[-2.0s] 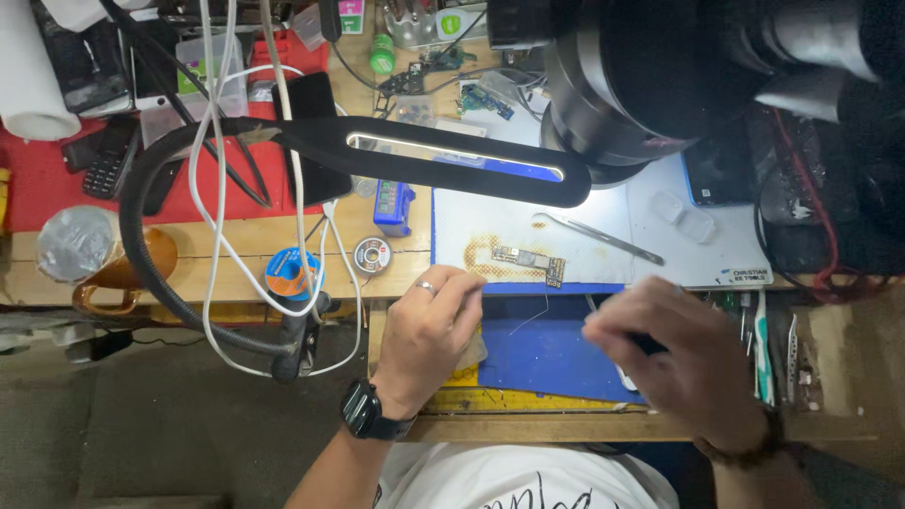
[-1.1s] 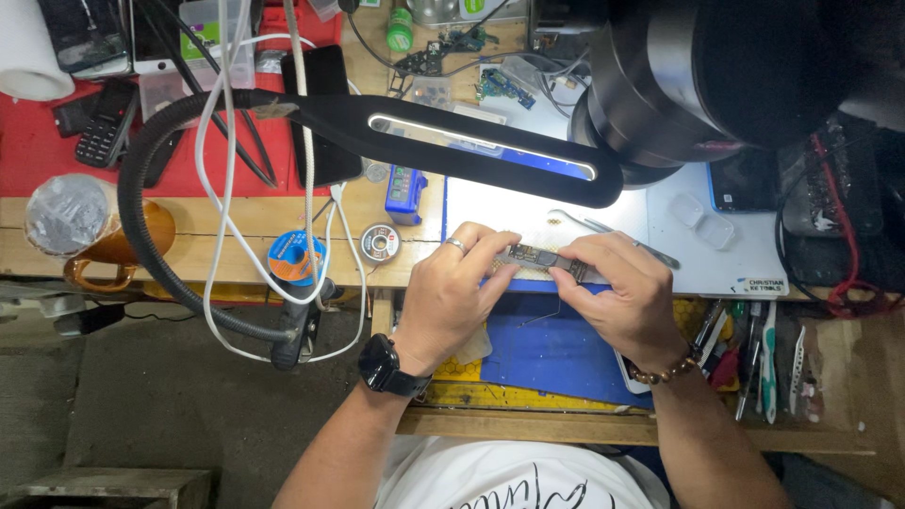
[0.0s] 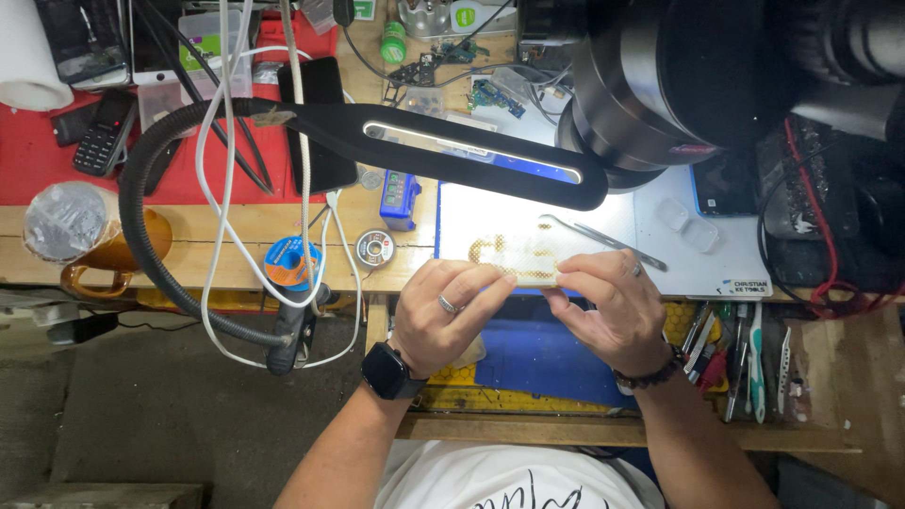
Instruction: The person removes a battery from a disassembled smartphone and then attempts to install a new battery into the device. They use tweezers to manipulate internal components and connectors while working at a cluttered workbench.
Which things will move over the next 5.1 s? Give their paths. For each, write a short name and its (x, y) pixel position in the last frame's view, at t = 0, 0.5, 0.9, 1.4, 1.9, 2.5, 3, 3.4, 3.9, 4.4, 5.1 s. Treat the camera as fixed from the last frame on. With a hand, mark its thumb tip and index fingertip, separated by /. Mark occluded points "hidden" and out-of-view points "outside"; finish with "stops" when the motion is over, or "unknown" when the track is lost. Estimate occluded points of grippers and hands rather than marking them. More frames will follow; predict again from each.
small phone logic board: (534, 283) (531, 286) (527, 286) (525, 285) (524, 273) (523, 268) (528, 264) stops
left hand: (495, 294)/(511, 276) (490, 294)/(505, 280) (497, 292)/(499, 277) (510, 296)/(502, 270) (514, 283)/(510, 252) (501, 260)/(495, 244) (492, 251)/(493, 247) (490, 264)/(494, 254) (477, 255)/(493, 247) (478, 255)/(492, 249) (485, 262)/(496, 253)
right hand: (541, 289)/(563, 278) (538, 292)/(561, 281) (537, 291)/(558, 282) (546, 297)/(549, 277) (546, 291)/(537, 278) (557, 266)/(537, 265) (547, 274)/(545, 256) (567, 262)/(558, 238) (572, 253)/(557, 231) (570, 256)/(556, 233) (560, 255)/(561, 240)

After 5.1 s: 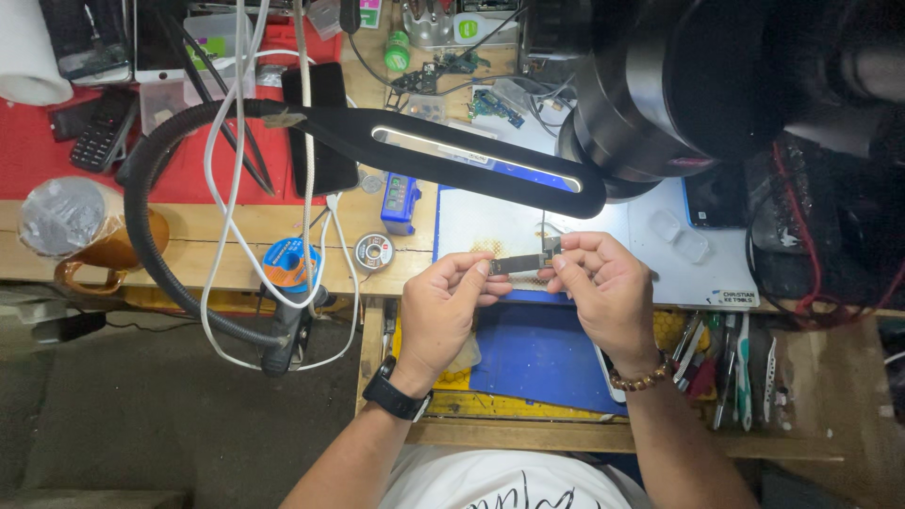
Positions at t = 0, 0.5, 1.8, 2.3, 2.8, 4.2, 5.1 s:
opened smartphone chassis: hidden hidden hidden hidden hidden (274, 39) (158, 87)
left hand: (485, 265)/(495, 257) (482, 265)/(493, 256) (452, 341)/(440, 336) (91, 126)/(100, 127) (243, 26)/(250, 2) (261, 60)/(262, 56) (131, 135)/(124, 138)
right hand: (557, 261)/(558, 246) (550, 262)/(557, 246) (533, 292)/(535, 273) (538, 297)/(540, 280) (543, 298)/(548, 277) (547, 294)/(548, 275) (538, 300)/(542, 282)

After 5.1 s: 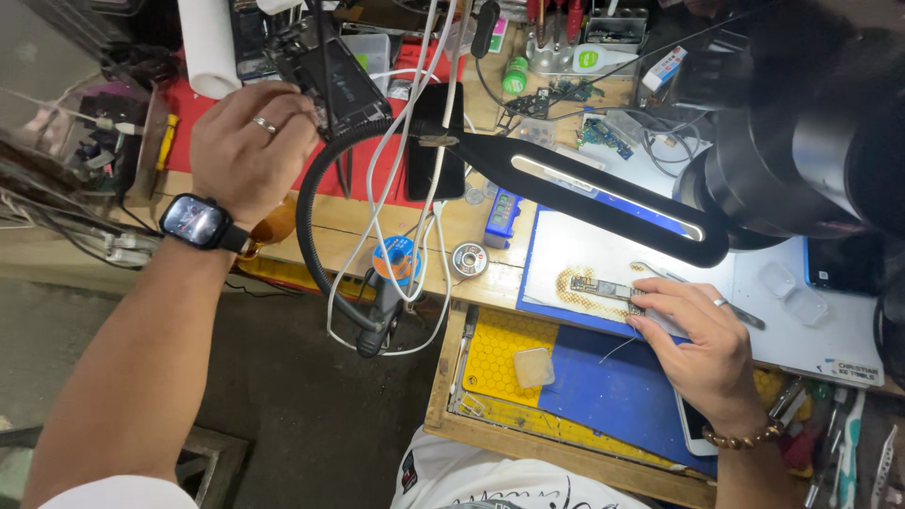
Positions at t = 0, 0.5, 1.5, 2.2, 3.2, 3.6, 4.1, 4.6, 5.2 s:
opened smartphone chassis: (332, 88) (221, 82) (566, 309) (577, 277) (553, 324) (548, 349) (563, 404) (482, 378) (526, 380)
black phone battery: (339, 78) (226, 73) (575, 311) (587, 276) (562, 325) (558, 350) (574, 406) (493, 377) (537, 380)
curved metal tweezers: (704, 296) (704, 296) (700, 272) (633, 399) (624, 391) stops
small translucent plastic box: (533, 368) (533, 368) (533, 368) (533, 368) (533, 368) (533, 368) (533, 368) (510, 342) (484, 326)
white smartphone with black screen: (701, 416) (701, 416) (701, 416) (701, 416) (701, 416) (701, 416) (701, 416) (701, 416) (683, 378)
left hand: (305, 126)/(302, 127) (200, 141)/(198, 146) (530, 350)/(534, 342) (559, 321)/(558, 314) (529, 362)/(532, 367) (533, 391)/(534, 396) (540, 451)/(540, 455) (471, 420)/(471, 428) (510, 419)/(514, 423)
right hand: (632, 320)/(639, 302) (633, 315)/(639, 297) (684, 278)/(690, 266) (634, 405)/(638, 394) (698, 249)/(709, 233) (689, 273)/(712, 257) (636, 309)/(651, 297) (513, 361)/(515, 330) (643, 386)/(678, 369)

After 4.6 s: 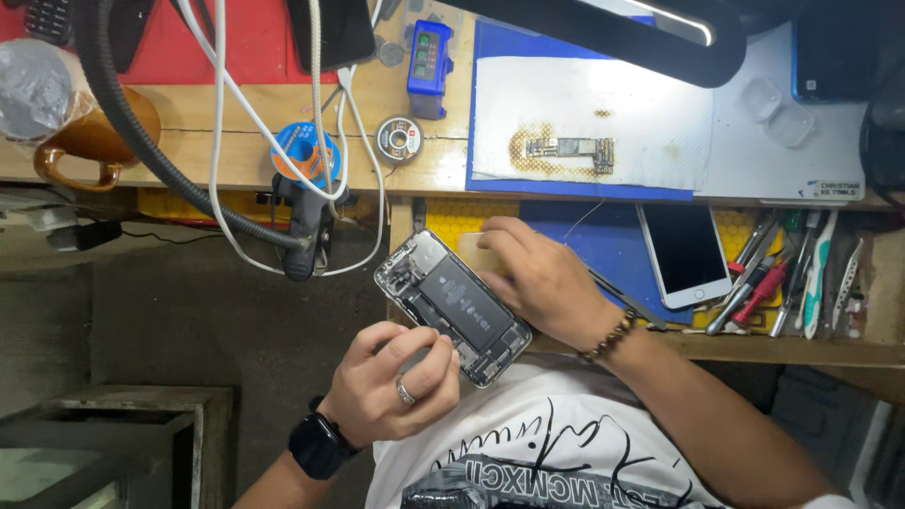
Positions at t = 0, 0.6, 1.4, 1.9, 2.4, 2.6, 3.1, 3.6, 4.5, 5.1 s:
small phone logic board: (570, 148) (570, 148) (570, 148) (570, 148) (573, 146) (589, 148) (644, 239) (647, 259) (610, 272) (587, 262)
opened smartphone chassis: (452, 308) (505, 298) (552, 273) (567, 268) (546, 263) (544, 261) (549, 258) (562, 249) (561, 255) (552, 257)
black phone battery: (465, 304) (518, 295) (566, 269) (579, 268) (553, 266) (551, 264) (556, 259) (564, 256) (550, 264) (548, 266)
curved metal tweezers: (619, 294) (619, 294) (644, 280) (768, 140) (768, 151) stops
small translucent plastic box: (479, 253) (446, 236) stops
white smartphone with black screen: (684, 253) (678, 252) (704, 240) stops
left hand: (448, 359)/(448, 370) (493, 347)/(499, 351) (546, 333)/(548, 330) (543, 322)/(543, 318) (506, 308)/(514, 296) (505, 304)/(517, 278) (581, 290)/(515, 212) (560, 291)/(542, 210) (513, 286)/(515, 257) (533, 276)/(532, 242)
right hand: (487, 274)/(483, 238) (639, 272)/(681, 247) (649, 287)/(661, 276) (740, 155)/(766, 136) (579, 158)/(598, 135) (594, 158)/(616, 142) (646, 249)/(663, 230) (663, 268)/(668, 250) (645, 270)/(639, 254) (618, 264)/(614, 245)

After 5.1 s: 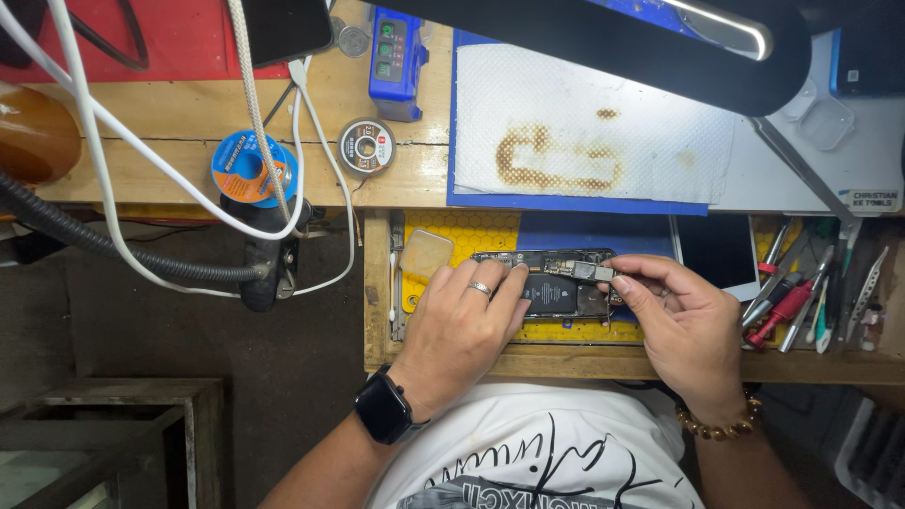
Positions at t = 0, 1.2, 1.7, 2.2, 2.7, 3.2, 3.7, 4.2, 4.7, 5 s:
small phone logic board: (587, 271) (563, 266) (553, 263) (547, 264) (553, 263) (571, 257) (575, 253) (581, 254) stops
opened smartphone chassis: (544, 284) (545, 286) (543, 286) (543, 286) (545, 286) (562, 282) stops
black phone battery: (540, 294) (543, 296) (542, 296) (543, 296) (546, 296) (558, 291) (559, 285) (560, 286) stops
left hand: (523, 305)/(522, 267) (523, 311)/(528, 275) (518, 310)/(526, 274) (511, 312)/(525, 274) (516, 309)/(529, 275) (534, 291)/(537, 274) (542, 287)/(538, 270) (543, 285)/(538, 274) (548, 280)/(536, 274) (553, 276)/(535, 276)
right hand: (620, 284)/(616, 260) (598, 278)/(593, 257) (592, 266)/(585, 252) (586, 266)/(581, 250) (585, 261)/(594, 250) (613, 259)/(611, 245) (595, 283)/(609, 249) (597, 286)/(613, 253) (600, 281)/(615, 254) (603, 276)/(613, 250)

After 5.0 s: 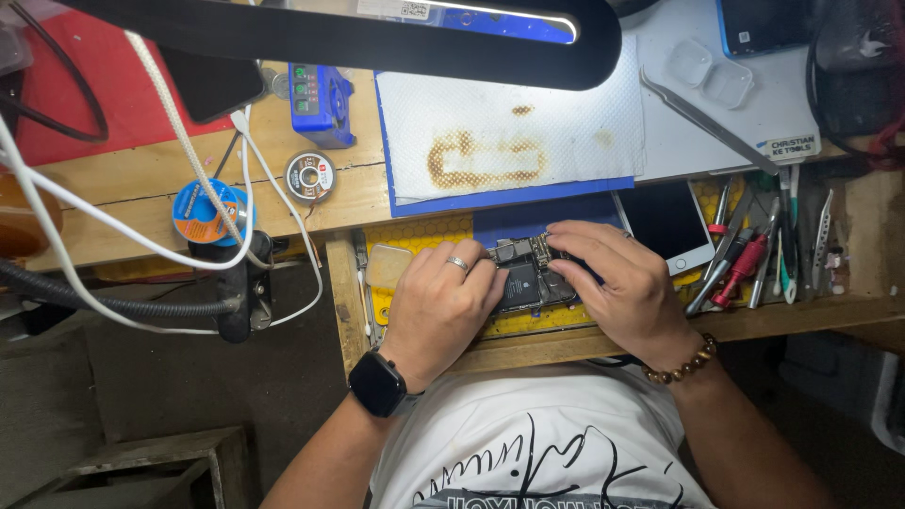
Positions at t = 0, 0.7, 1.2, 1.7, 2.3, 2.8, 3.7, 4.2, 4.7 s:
small phone logic board: (519, 249) (516, 257) (516, 255) (514, 254) (485, 271) (475, 272) (475, 272) (490, 266) (495, 268)
opened smartphone chassis: (511, 277) (511, 284) (511, 282) (509, 282) (491, 291) (482, 295) (500, 290) stops
black phone battery: (513, 287) (515, 288) (516, 289) (515, 289) (494, 297) (493, 298) (511, 149) (504, 142) (504, 142)
left hand: (503, 273)/(485, 275) (504, 270)/(485, 275) (506, 268)/(482, 275) (506, 269)/(480, 277) (465, 322)/(454, 291) (468, 337)/(451, 292) (467, 335)/(452, 292) (465, 307)/(457, 290) (460, 297)/(453, 282)
right hand: (553, 265)/(556, 239) (555, 262)/(555, 244) (556, 264)/(554, 245) (565, 271)/(570, 260) (523, 285)/(533, 249) (512, 320)/(512, 274) (548, 140)/(545, 127) (535, 275)/(530, 252) (544, 271)/(541, 252)

